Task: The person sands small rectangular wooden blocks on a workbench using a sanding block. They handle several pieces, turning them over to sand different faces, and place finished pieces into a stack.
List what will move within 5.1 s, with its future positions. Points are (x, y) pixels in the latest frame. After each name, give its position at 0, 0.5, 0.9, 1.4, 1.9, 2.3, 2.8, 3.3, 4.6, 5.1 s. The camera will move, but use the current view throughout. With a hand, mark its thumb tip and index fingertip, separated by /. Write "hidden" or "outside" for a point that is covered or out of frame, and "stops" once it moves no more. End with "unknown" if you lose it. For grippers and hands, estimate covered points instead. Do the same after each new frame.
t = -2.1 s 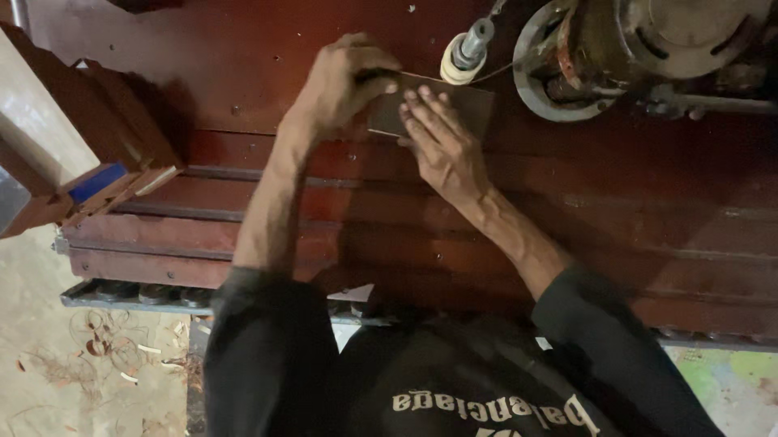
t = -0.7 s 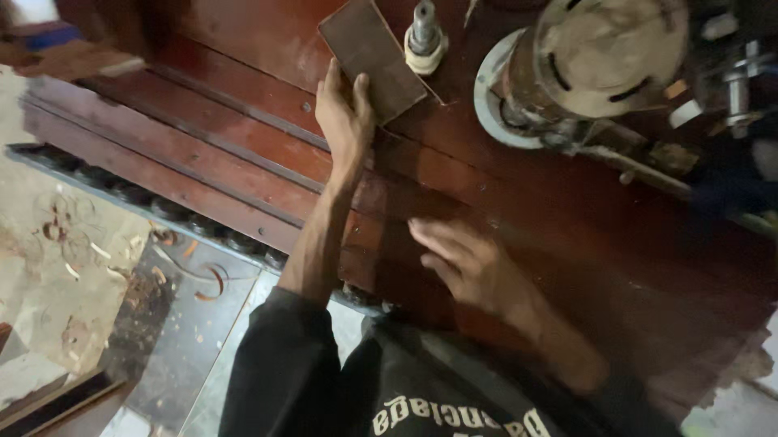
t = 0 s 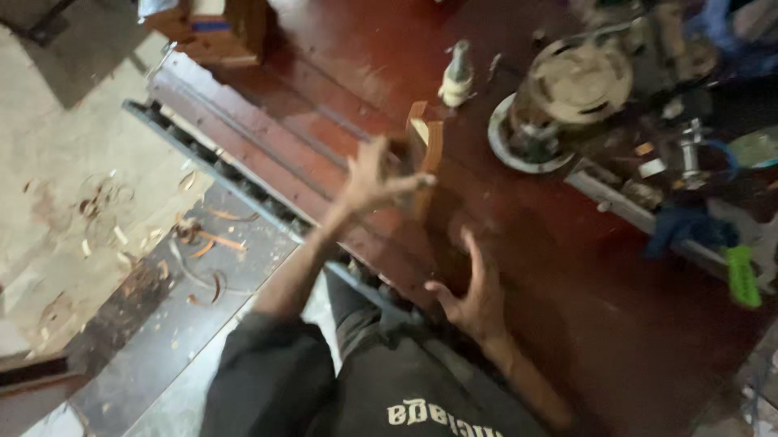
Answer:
dark brown wooden block with orange edges: (421, 160) (385, 208) (413, 237) (409, 235) (466, 246) (440, 362) (453, 267) (466, 268) (494, 254) (423, 370)
left hand: (426, 173)/(400, 138) (480, 278)/(473, 167) (443, 193)/(429, 125) (478, 245)/(482, 168) (448, 273)/(457, 259) (411, 351)/(424, 323) (454, 275)/(451, 236) (454, 263)/(459, 242) (451, 263)/(455, 235) (368, 347)/(392, 325)
right hand: (432, 270)/(462, 234) (411, 244)/(418, 220) (415, 252)/(429, 228) (420, 260)/(442, 234) (455, 285)/(478, 246) (448, 362)/(450, 333) (451, 268)/(453, 232) (487, 227)/(528, 182) (420, 268)/(430, 203) (445, 381)/(454, 343)

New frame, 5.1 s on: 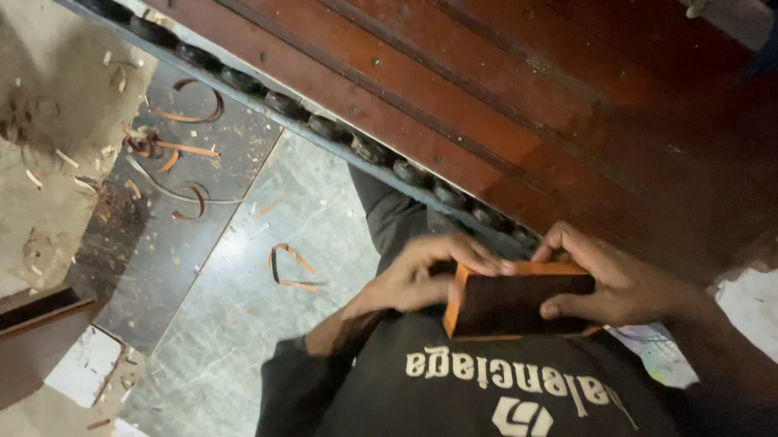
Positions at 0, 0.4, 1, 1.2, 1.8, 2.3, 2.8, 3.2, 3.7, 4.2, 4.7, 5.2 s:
dark brown wooden block with orange edges: (523, 300) (503, 154) (548, 191) (506, 145) (491, 159) (555, 158) (561, 276) (487, 120) (429, 162) (428, 146) hidden hidden
cream rectangular block: hidden hidden hidden hidden hidden hidden hidden hidden outside outside (358, 167) (422, 69)
left hand: (466, 290)/(487, 259) (516, 75)/(493, 61) (529, 155)/(588, 131) (493, 156)/(471, 81) (560, 108)/outside (573, 184)/(587, 109) (498, 308)/(529, 214) (415, 138)/(399, 99) outside outside (354, 122)/(323, 74) (280, 163)/(295, 144)
right hand: (542, 304)/(536, 259) (511, 173)/(535, 143) (535, 196)/(609, 140) (530, 204)/(588, 147) (509, 168)/(525, 147) (563, 173)/(592, 130) (581, 269)/(551, 236) (507, 136)/(516, 105) (414, 141)/(404, 134) (415, 135)/(414, 135) (349, 103)/(349, 96) (415, 75)/(405, 46)

